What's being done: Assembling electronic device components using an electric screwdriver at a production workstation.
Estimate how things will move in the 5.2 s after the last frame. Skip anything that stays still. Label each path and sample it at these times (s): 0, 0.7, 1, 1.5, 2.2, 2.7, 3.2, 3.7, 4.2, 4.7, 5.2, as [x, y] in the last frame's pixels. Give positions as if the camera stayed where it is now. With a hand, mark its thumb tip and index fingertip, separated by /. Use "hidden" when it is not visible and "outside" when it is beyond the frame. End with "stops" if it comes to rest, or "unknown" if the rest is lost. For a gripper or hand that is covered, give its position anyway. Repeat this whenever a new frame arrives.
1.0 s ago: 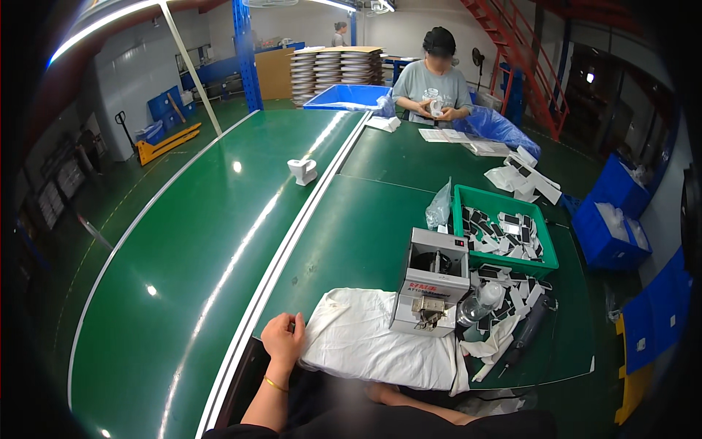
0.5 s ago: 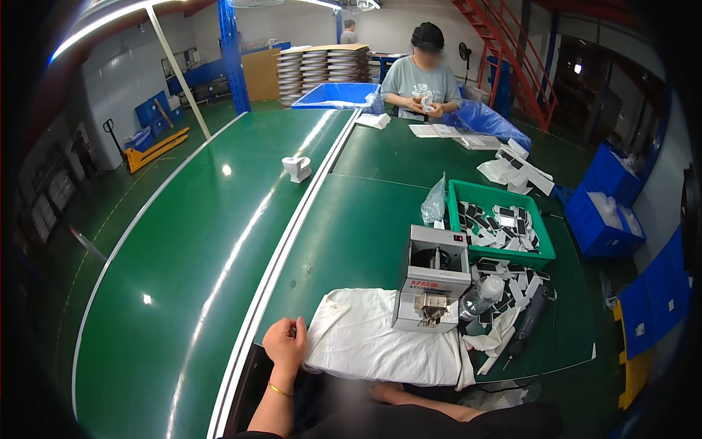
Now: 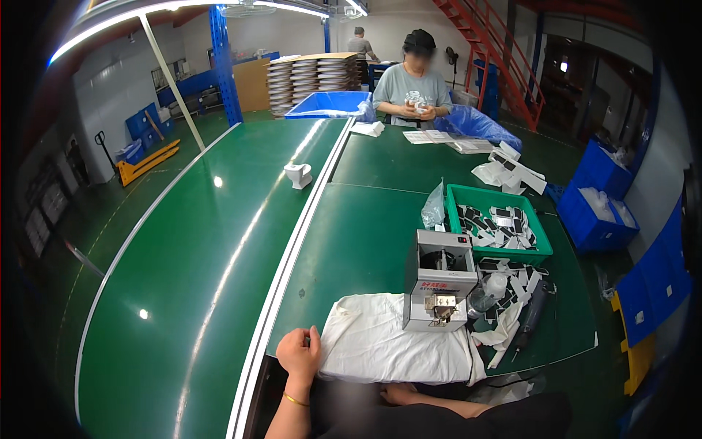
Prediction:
right hand: [380, 395]/[383, 392] [416, 406]/[412, 392] [411, 403]/[407, 395] [414, 402]/[409, 395] [414, 401]/[409, 393] [413, 402]/[408, 395] stops

